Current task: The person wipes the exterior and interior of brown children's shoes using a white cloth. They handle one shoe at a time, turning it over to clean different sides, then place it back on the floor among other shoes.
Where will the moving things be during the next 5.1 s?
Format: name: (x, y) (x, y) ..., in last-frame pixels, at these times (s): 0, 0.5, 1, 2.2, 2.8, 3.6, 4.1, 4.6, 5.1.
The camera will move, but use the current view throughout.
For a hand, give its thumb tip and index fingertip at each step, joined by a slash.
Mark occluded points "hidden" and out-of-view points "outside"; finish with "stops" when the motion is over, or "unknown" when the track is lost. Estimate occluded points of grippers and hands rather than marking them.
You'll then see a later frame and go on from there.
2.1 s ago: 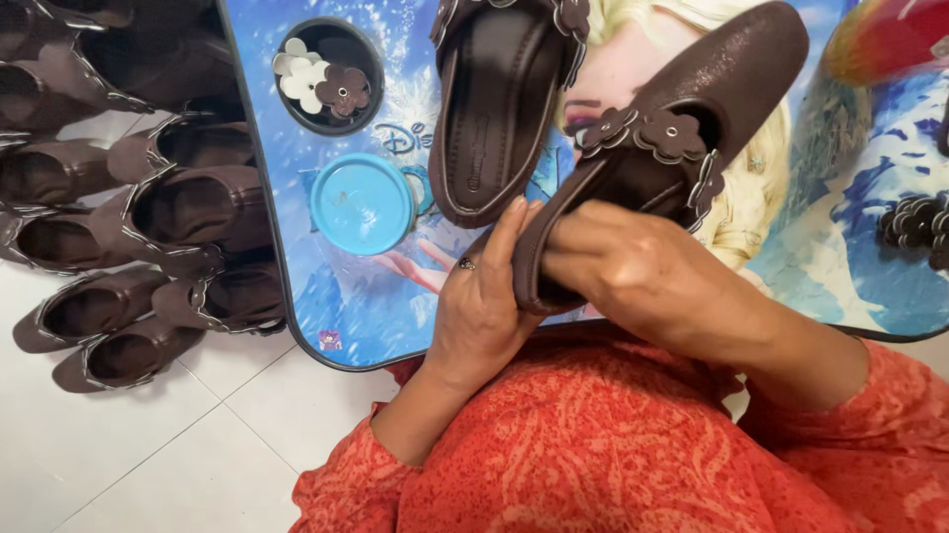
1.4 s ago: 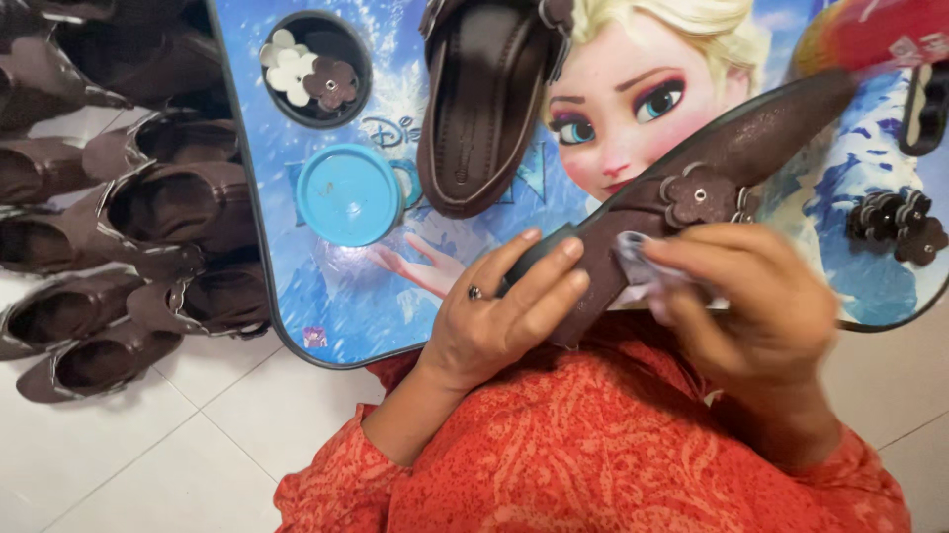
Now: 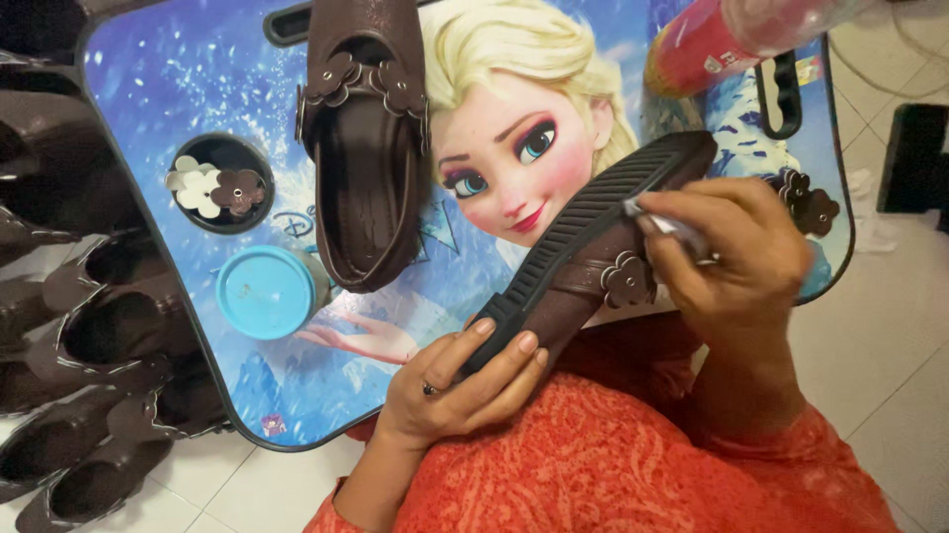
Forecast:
brown flower-strap shoe: (593, 259) (532, 232) (546, 211) (514, 55) stops
brown flower-strap shoe: (366, 126) (366, 126) (366, 126) (366, 126) (334, 79) (354, 30) (322, 48) (332, 55) (405, 32)
small white cloth: (664, 227) (762, 180) (690, 125) (610, 104) (507, 57) outside (385, 9) outside (598, 145)
left hand: (518, 348)/(544, 354) (516, 381)/(412, 299) (533, 345)/(460, 265) (451, 244)/(347, 161) (382, 249)/(357, 219) (406, 177)/(391, 154) (374, 193)/(359, 179) (375, 198)/(362, 179) (475, 187)/(472, 130)
right hand: (656, 226)/(662, 200) (769, 147)/(777, 127) (703, 80)/(705, 60) (617, 112)/(620, 96) (481, 35)/outside outside outside outside (592, 153)/(589, 118)

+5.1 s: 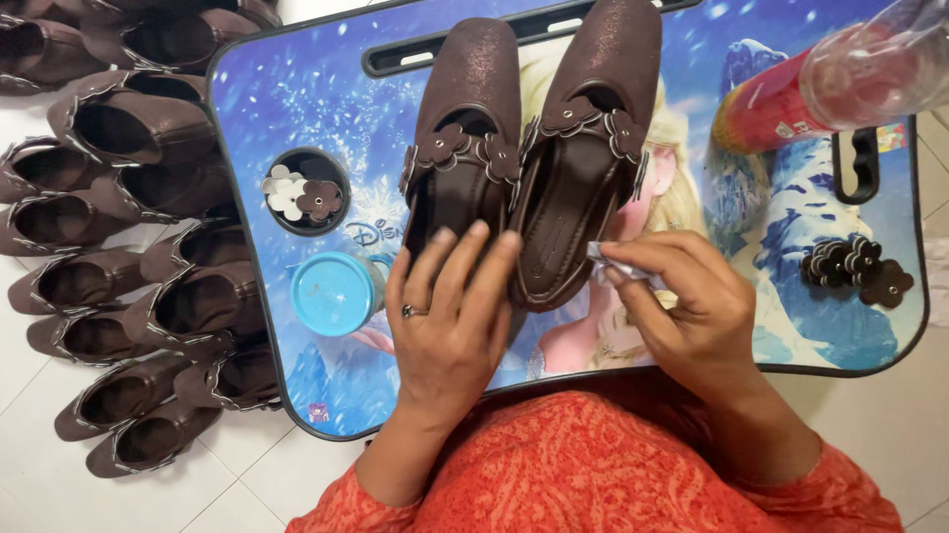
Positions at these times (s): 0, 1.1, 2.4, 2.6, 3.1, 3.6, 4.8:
brown flower-strap shoe: (589, 152) (654, 234) (615, 209) (619, 292) (619, 311) (584, 305) (563, 318)
brown flower-strap shoe: (464, 155) (529, 206) (509, 178) (539, 218) (535, 230) (501, 226) (468, 240)
small white cloth: (620, 266) hidden (678, 269) (767, 260) (670, 158) (624, 121) (601, 239)
left hand: (506, 283)/(509, 243) (573, 320)/(550, 326) (586, 225)/(538, 238) (558, 297)/(526, 286) (574, 289)/(564, 266) (520, 279)/(508, 257) (377, 338)/(380, 325)
right hand: (614, 270)/(614, 244) (662, 392)/(639, 348) (712, 303)/(692, 268) (775, 268)/(825, 237) (678, 172)/(680, 139) (621, 135)/(625, 123) (632, 232)/(636, 229)

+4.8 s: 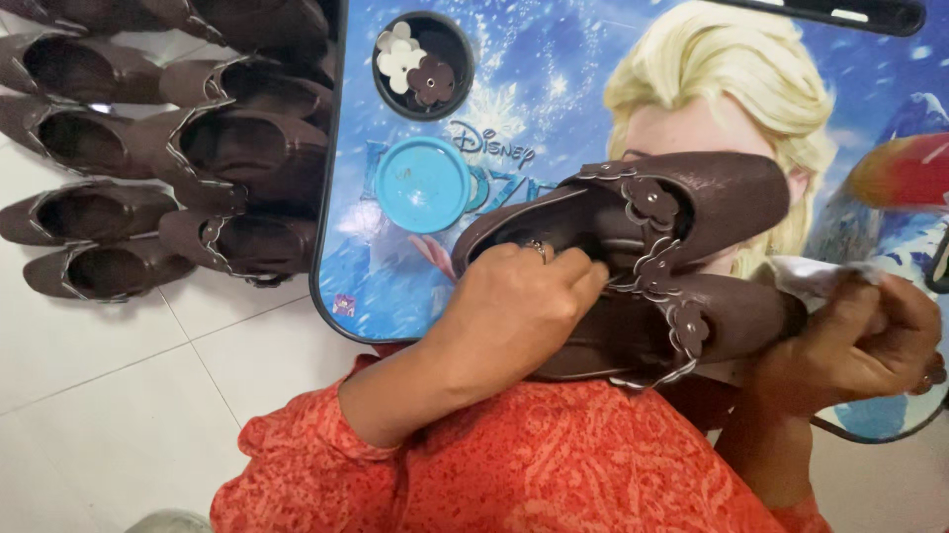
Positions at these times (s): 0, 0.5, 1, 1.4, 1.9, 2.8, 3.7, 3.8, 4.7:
brown flower-strap shoe: (667, 326) (228, 237) outside outside outside stops
brown flower-strap shoe: (630, 219) (203, 225) outside outside outside stops
small white cloth: (816, 275) (687, 290) (520, 281) (514, 214) (523, 238) (454, 191) hidden hidden (395, 207)
right hand: (866, 282)/(865, 280) (707, 300)/(704, 295) (378, 235)/(338, 227) (336, 207)/(292, 211) (323, 233)/(281, 234) (322, 166)/(289, 159) (376, 8)/outside outside (404, 192)/(415, 196)

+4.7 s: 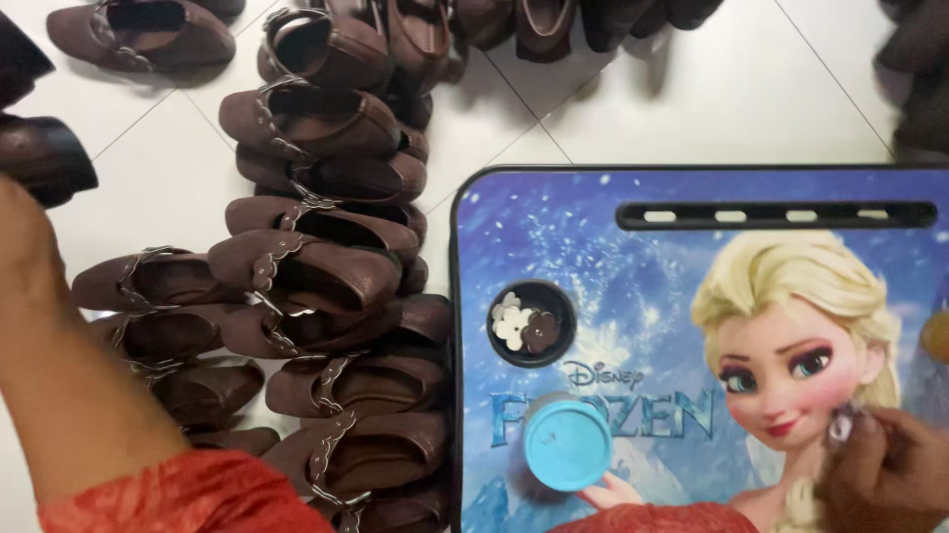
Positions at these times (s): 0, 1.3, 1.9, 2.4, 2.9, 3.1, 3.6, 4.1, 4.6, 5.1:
brown flower-strap shoe: hidden (761, 313) (761, 313) (761, 313) (788, 318) (799, 313) (785, 441) (768, 424) (752, 409) (760, 406)
brown flower-strap shoe: hidden (708, 370) (732, 373) stops
small white cloth: (842, 426) outside outside outside outside outside outside outside outside outside
plastic bottle with red label and yellow cap: (934, 329) (934, 329) (934, 329) outside outside outside outside outside stops
right hand: (853, 411)/(861, 410) outside outside outside outside outside outside unknown

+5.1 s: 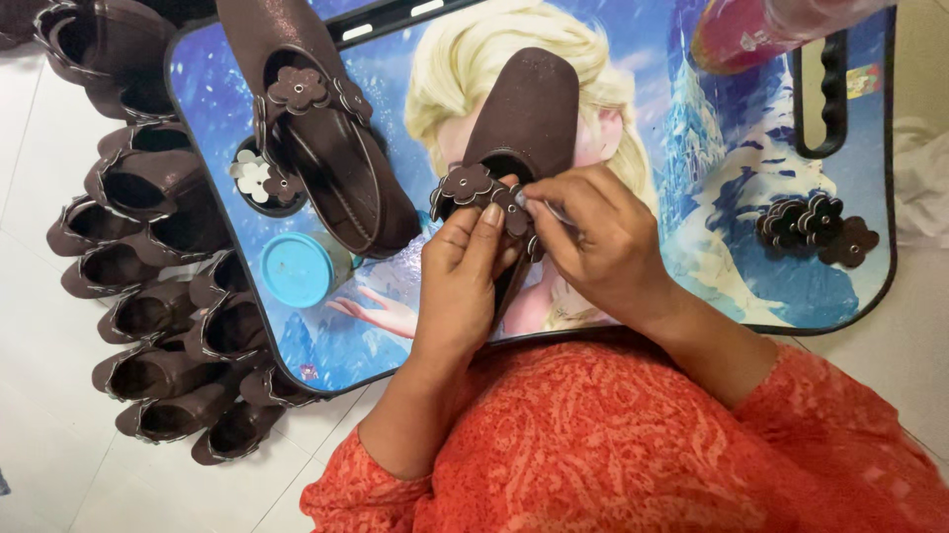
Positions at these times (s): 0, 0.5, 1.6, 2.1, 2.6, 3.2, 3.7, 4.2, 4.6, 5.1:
brown flower-strap shoe: (512, 178) (513, 179) (508, 172) (492, 182) (495, 182) (506, 170) (530, 185) (557, 185) (569, 195) (602, 184)
small white cloth: (525, 200) (562, 192) (582, 213) (484, 225) (564, 220) (567, 209) (562, 190) (502, 254) (551, 238) (508, 267)
left hand: (495, 208)/(518, 185) (492, 213)/(516, 188) (529, 247)/(509, 234) (467, 217)/(488, 204) (464, 214)/(486, 191) (499, 244)/(496, 228) (469, 244)/(422, 182) (493, 254)/(464, 195) (513, 268)/(452, 205) (540, 299)/(463, 198)
right hand: (537, 208)/(537, 193) (545, 192)/(548, 179) (589, 201)/(589, 188) (506, 242)/(497, 223) (562, 224)/(552, 205) (574, 212)/(573, 201) (580, 196)/(569, 182) (532, 250)/(522, 233) (554, 210)/(547, 197) (535, 279)/(518, 262)

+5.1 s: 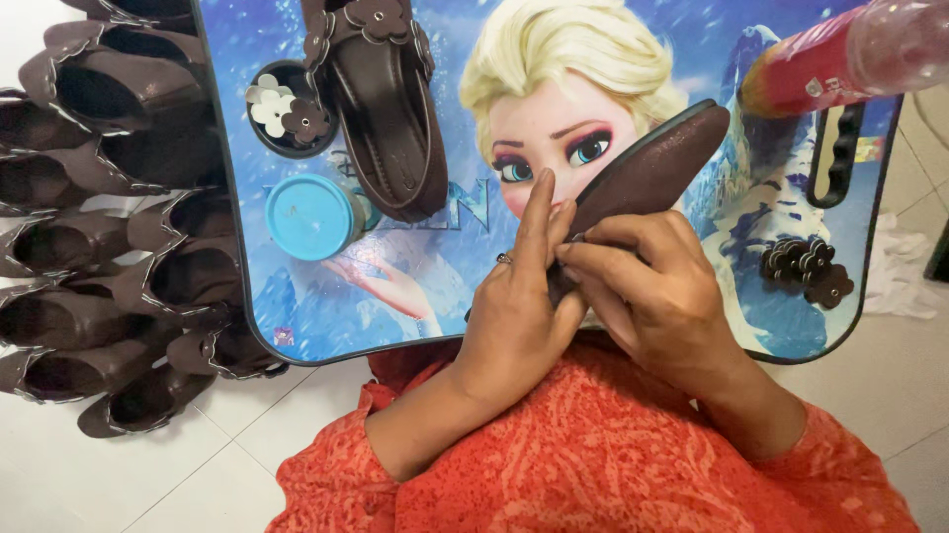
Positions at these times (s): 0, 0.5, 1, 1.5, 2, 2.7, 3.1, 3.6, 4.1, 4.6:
brown flower-strap shoe: (615, 200) (581, 210) (563, 230) (565, 243) (564, 231) (563, 221) (558, 212) (567, 221) (560, 246) (560, 248)
small white cloth: (566, 252) (712, 250) (532, 302) (548, 324) (546, 274) (551, 298) (532, 280) (550, 284) (575, 279) (625, 306)
left hand: (578, 291)/(538, 175) (542, 318)/(508, 219) (536, 364)/(488, 312) (540, 374)/(509, 333) (532, 358)/(502, 318) (545, 346)/(477, 283) (545, 348)/(446, 271) (531, 333)/(481, 283) (509, 336)/(519, 329) (519, 345)/(529, 337)
right hand: (588, 268)/(583, 247) (714, 221)/(736, 216) (535, 340)/(529, 281) (576, 367)/(558, 309) (522, 385)/(531, 294) (556, 361)/(539, 317) (521, 380)/(517, 324) (557, 358)/(540, 295) (556, 331)/(543, 294) (572, 287)/(574, 289)

